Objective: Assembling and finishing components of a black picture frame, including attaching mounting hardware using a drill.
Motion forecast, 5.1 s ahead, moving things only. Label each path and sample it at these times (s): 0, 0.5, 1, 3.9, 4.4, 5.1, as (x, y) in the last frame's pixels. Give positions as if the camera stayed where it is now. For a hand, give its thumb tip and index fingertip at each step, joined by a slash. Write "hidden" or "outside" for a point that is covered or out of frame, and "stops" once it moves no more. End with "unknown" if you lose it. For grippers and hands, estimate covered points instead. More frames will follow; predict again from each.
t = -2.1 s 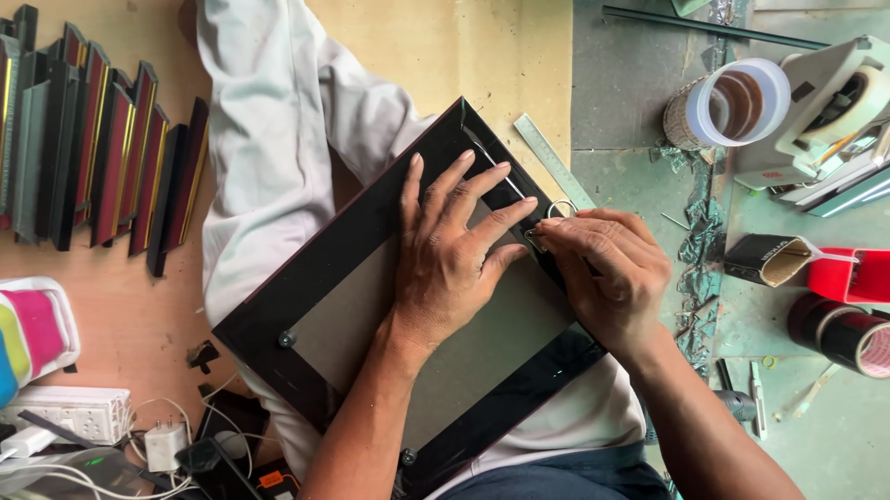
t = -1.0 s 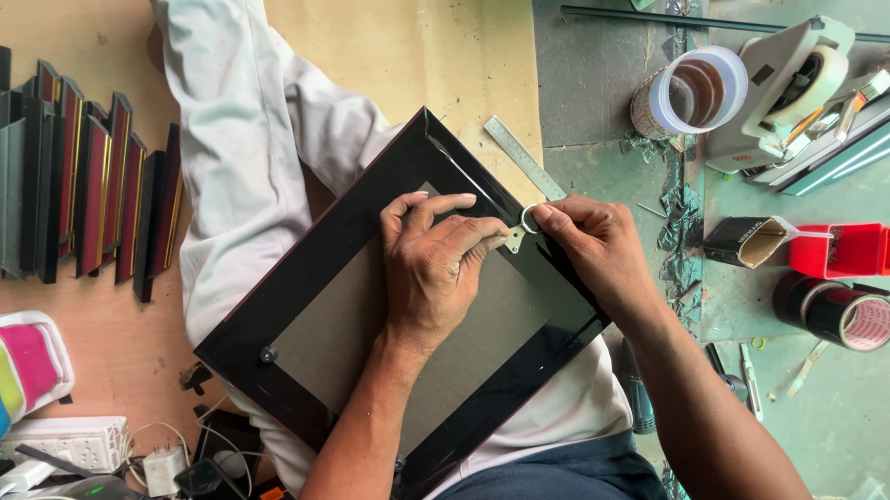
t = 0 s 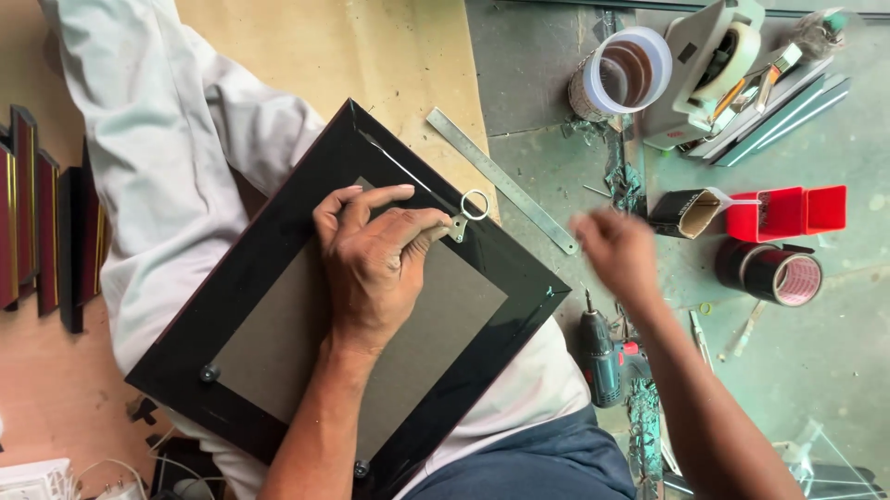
black picture frame: (350, 319) (335, 317) (329, 315) (313, 230) (307, 348) (321, 361)
metal ring hanger: (466, 217) (454, 214) (454, 215) (433, 219) (433, 219) (445, 249)
wooden-handled hammer: hidden (559, 252) hidden hidden (503, 412) (503, 412)
left hand: (448, 224)/(443, 216) (439, 218)/(435, 214) (436, 221)/(440, 217) (80, 28)/outside (425, 304)/(354, 216) (447, 312)/(408, 214)
right hand: (574, 230)/(570, 230) (560, 291)/(567, 276) (596, 283)/(584, 250) unknown

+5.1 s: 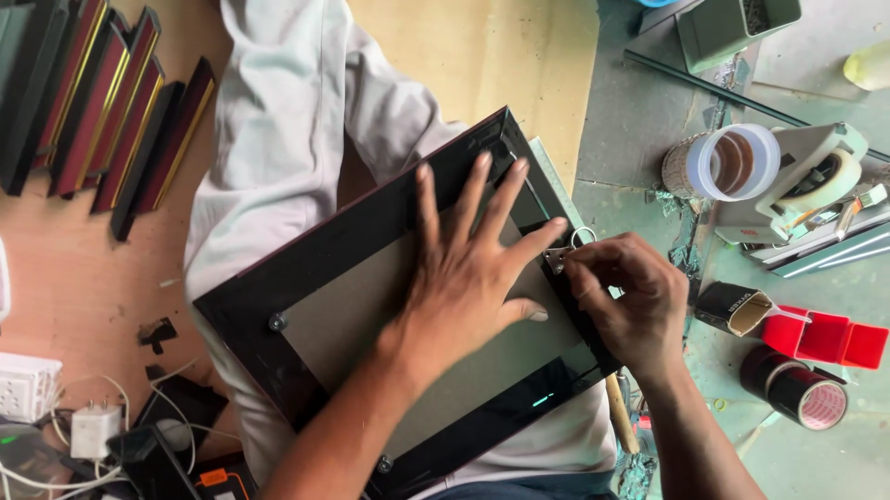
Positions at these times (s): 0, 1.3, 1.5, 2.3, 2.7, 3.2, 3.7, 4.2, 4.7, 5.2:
black picture frame: (414, 317) (409, 320) (418, 314) (411, 317) (412, 317) (397, 313) (402, 317) (403, 319) (396, 316) (394, 312)
metal ring hanger: (569, 250) (559, 246) (556, 250) (556, 250) (556, 250) (556, 250) (556, 250) (552, 251) (544, 244) (543, 237)
wooden-handled hammer: (619, 410) (619, 410) (619, 410) (686, 313) (657, 321) (628, 297) (620, 346) stops
cordless drill: (636, 433) (636, 433) (636, 433) (636, 433) (636, 433) (636, 433) (629, 431) (665, 415) (556, 338) (580, 282)
left hand: (545, 308)/(549, 208) (536, 320)/(556, 209) (540, 321)/(553, 196) (549, 300)/(525, 182) (545, 298)/(527, 185) (535, 295)/(557, 240) (526, 266)/(550, 203) (530, 250)/(530, 234) (529, 246)/(535, 229) (528, 241)/(536, 232)
right hand: (569, 271)/(571, 261) (553, 272)/(555, 253) (636, 271)/(643, 252) (714, 316)/(701, 311) (658, 317)/(654, 288) (634, 319)/(648, 298) (644, 461)/(648, 407) (682, 426)/(706, 364) (712, 341)/(710, 310) (739, 329)/(727, 293)

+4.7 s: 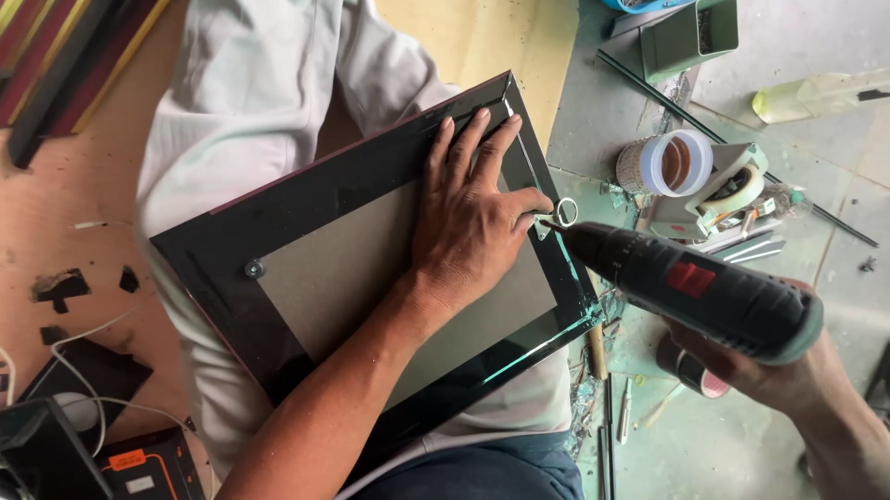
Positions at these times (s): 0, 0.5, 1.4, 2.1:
black picture frame: (381, 272) (380, 268) (381, 265) (408, 269)
metal ring hanger: (555, 218) (552, 212) (558, 214) (581, 223)
cordless drill: (695, 289) (680, 248) (673, 215) (744, 349)
left hand: (531, 221)/(542, 204) (530, 215)/(541, 207) (529, 198)/(539, 208) (546, 215)/(574, 191)
right hand: (677, 332)/(679, 305) (700, 324)/(695, 291) (696, 306)/(696, 259) (657, 363)/(657, 336)

